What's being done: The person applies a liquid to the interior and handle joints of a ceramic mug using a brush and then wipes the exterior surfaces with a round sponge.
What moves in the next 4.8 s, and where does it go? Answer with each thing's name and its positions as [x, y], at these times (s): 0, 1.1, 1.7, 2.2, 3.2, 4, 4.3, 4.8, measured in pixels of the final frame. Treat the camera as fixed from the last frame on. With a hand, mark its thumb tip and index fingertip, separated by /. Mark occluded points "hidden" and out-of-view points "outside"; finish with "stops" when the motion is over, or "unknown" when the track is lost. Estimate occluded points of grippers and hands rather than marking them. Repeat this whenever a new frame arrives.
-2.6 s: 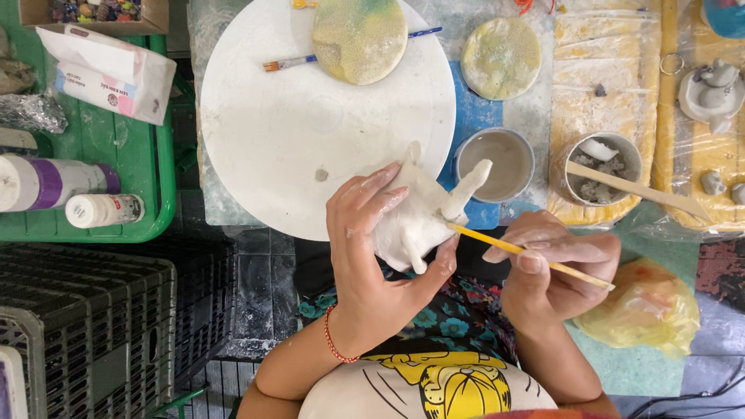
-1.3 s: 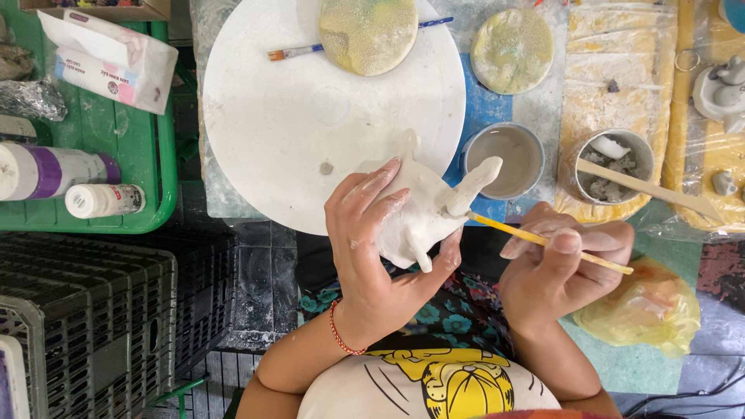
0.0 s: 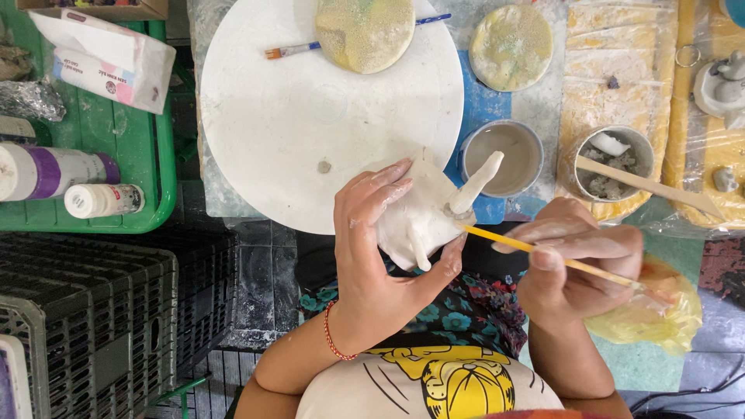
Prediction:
yellow paintbrush: [549, 257] [554, 270] [549, 254] [553, 247] [558, 260] [543, 266] [572, 267] [578, 266]
left hand: [453, 238]/[401, 183] [449, 233]/[384, 174] [452, 236]/[390, 172] [455, 246]/[393, 177] [455, 253]/[393, 181] [455, 256]/[389, 185] stops
right hand: [545, 244]/[569, 237] [562, 271]/[584, 265] [549, 237]/[586, 245] [553, 223]/[573, 235] [559, 240]/[599, 250] [538, 249]/[550, 255] [569, 245]/[611, 250] [573, 245]/[612, 242]

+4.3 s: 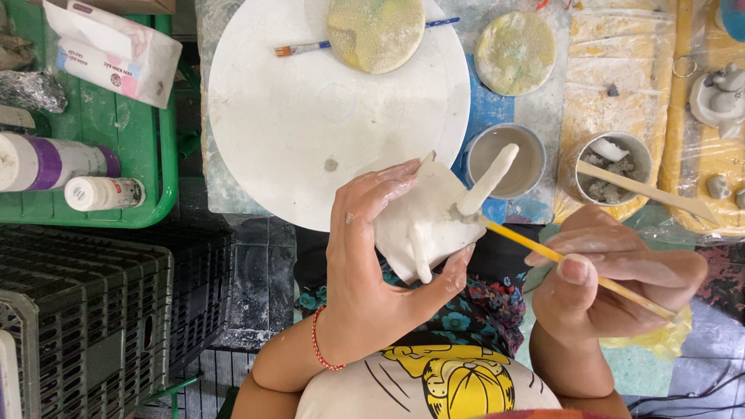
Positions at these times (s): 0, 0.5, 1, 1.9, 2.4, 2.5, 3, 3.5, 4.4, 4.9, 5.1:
white ceramic mug with handles: [425, 219] [427, 218] [428, 223] [427, 219] [426, 218] [430, 220] [433, 221] [436, 223] [429, 228] stops
yellow paintbrush: [577, 269] [583, 268] [564, 265] [596, 232] [608, 218] [624, 259] [604, 277] [584, 276] [582, 267] [593, 264] [601, 274]
left hand: [464, 254]/[402, 184] [462, 254]/[406, 187] [464, 258]/[413, 192] [459, 249]/[411, 190] [457, 250]/[403, 180] [462, 255]/[408, 181] [468, 256]/[416, 187] [467, 253]/[422, 193] [466, 262]/[413, 198] stops
right hand: [575, 247]/[615, 253] [579, 247]/[617, 245] [556, 248]/[588, 250] [581, 206]/[608, 219] [601, 199]/[599, 203] [629, 247]/[624, 239] [610, 262]/[618, 262] [582, 263]/[587, 258] [582, 259]/[590, 249] [595, 256]/[600, 248] [605, 264]/[605, 257]

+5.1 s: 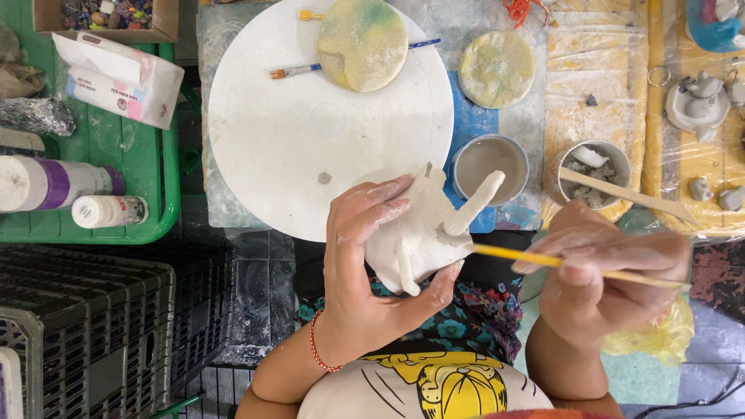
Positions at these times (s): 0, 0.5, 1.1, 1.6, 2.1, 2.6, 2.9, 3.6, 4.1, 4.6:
white ceramic mug with handles: [416, 233] [414, 235] [415, 238] [413, 231] [413, 229] [406, 226] [403, 223] [402, 221] [398, 217] [432, 241]
yellow paintbrush: [576, 267] [560, 268] [579, 241] [560, 189] [605, 273] [510, 290] [503, 282] [483, 274] [547, 297] [579, 260]
left hand: [453, 263]/[398, 200] [452, 265]/[397, 203] [449, 275]/[399, 211] [446, 263]/[393, 196] [450, 250]/[396, 208] [454, 249]/[394, 221] [450, 251]/[405, 228] [449, 259]/[397, 231] [441, 257]/[408, 246] [445, 288]/[463, 291]
right hand: [577, 256]/[581, 251] [555, 260]/[556, 261] [586, 227]/[605, 230] [548, 176]/[555, 184] [596, 262]/[610, 249] [502, 288]/[534, 291] [508, 289]/[527, 281] [463, 262]/[492, 283] [566, 320]/[573, 308] [597, 254]/[587, 259]

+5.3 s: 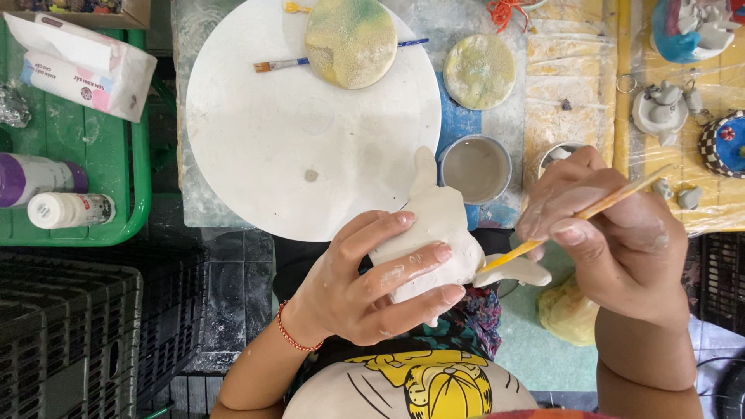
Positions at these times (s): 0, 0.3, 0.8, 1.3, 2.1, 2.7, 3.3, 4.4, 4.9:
white ceramic mug with handles: [427, 244] [428, 246] [423, 243] [427, 243] [318, 225] [238, 190] [251, 188] [393, 214] [399, 217]
yellow paintbrush: [573, 221] [564, 226] [569, 220] [550, 225] [593, 95] [364, 205] [359, 206] [522, 207] [493, 290]
left hand: [440, 307]/[460, 289] [440, 301]/[455, 296] [440, 306]/[454, 283] [444, 300]/[455, 279] [360, 248]/[285, 204] [296, 200]/[181, 188] [305, 197]/[203, 182] [422, 253]/[375, 215] [431, 257]/[383, 214]
right hand: [553, 224]/[545, 226] [550, 229]/[540, 231] [549, 223]/[544, 225] [534, 240]/[525, 236] [598, 85]/[592, 95] [362, 207]/[370, 204] [359, 211]/[360, 199] [513, 200]/[520, 203] [488, 296]/[521, 303]

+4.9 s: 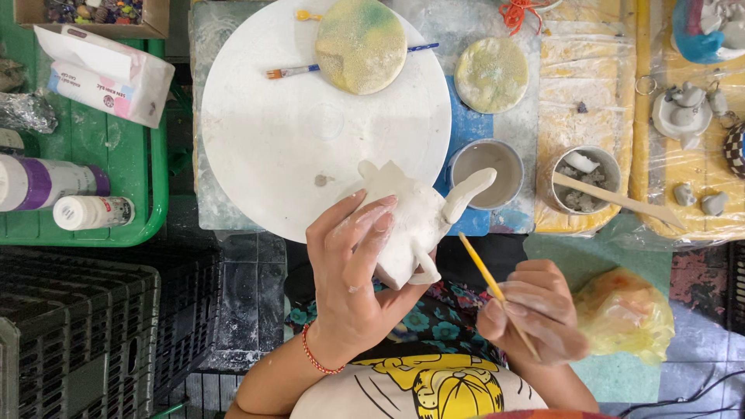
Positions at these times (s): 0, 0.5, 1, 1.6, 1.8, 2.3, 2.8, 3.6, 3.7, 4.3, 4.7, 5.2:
yellow paintbrush: [498, 296] [483, 282] [491, 291] [484, 281] [475, 279] [471, 285] [466, 281] [475, 277] [470, 276] [468, 285] [474, 279] [478, 282]
left hand: [435, 262]/[384, 218] [438, 269]/[391, 222] [439, 269]/[395, 224] [437, 262]/[401, 226] [438, 267]/[396, 225] [437, 265]/[385, 225] [435, 265]/[386, 226] [435, 264]/[381, 230] [435, 262]/[386, 236] [435, 267]/[380, 235] [435, 257]/[365, 222] [429, 263]/[350, 207]
right hand: [493, 302]/[526, 310] [477, 287]/[499, 292] [482, 297]/[517, 304] [480, 283]/[499, 286] [467, 281]/[480, 283] [463, 287]/[488, 292] [461, 287]/[475, 286] [466, 278]/[494, 281] [461, 278]/[479, 279] [461, 282]/[470, 281] [465, 280]/[480, 284] [467, 283]/[475, 276]

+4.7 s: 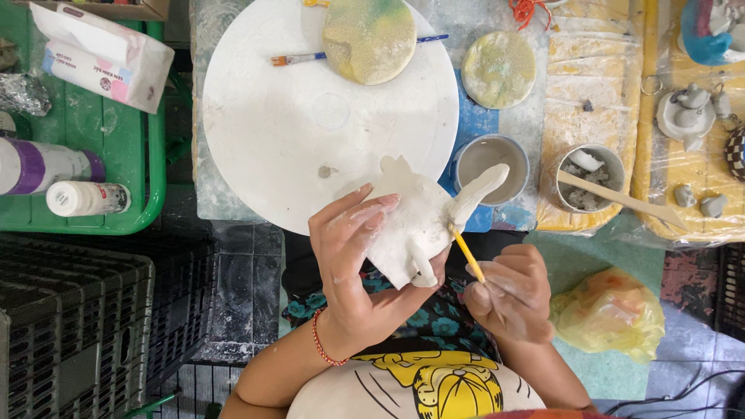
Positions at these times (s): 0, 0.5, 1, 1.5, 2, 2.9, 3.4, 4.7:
yellow paintbrush: [480, 277] [482, 280] [480, 283] [478, 288] [490, 284] [499, 282] [524, 283] [491, 285]
left hand: [444, 253]/[377, 215] [437, 259]/[363, 199] [439, 267]/[358, 198] [437, 269]/[354, 200] [434, 271]/[356, 196] [442, 265]/[387, 208] [448, 264]/[388, 221] [445, 265]/[406, 232]
right hand: [470, 278]/[486, 281] [471, 281]/[480, 274] [469, 282]/[484, 273] [462, 292]/[474, 286] [477, 293]/[498, 283] [485, 286]/[505, 287] [519, 290]/[533, 285] [487, 289]/[491, 277]

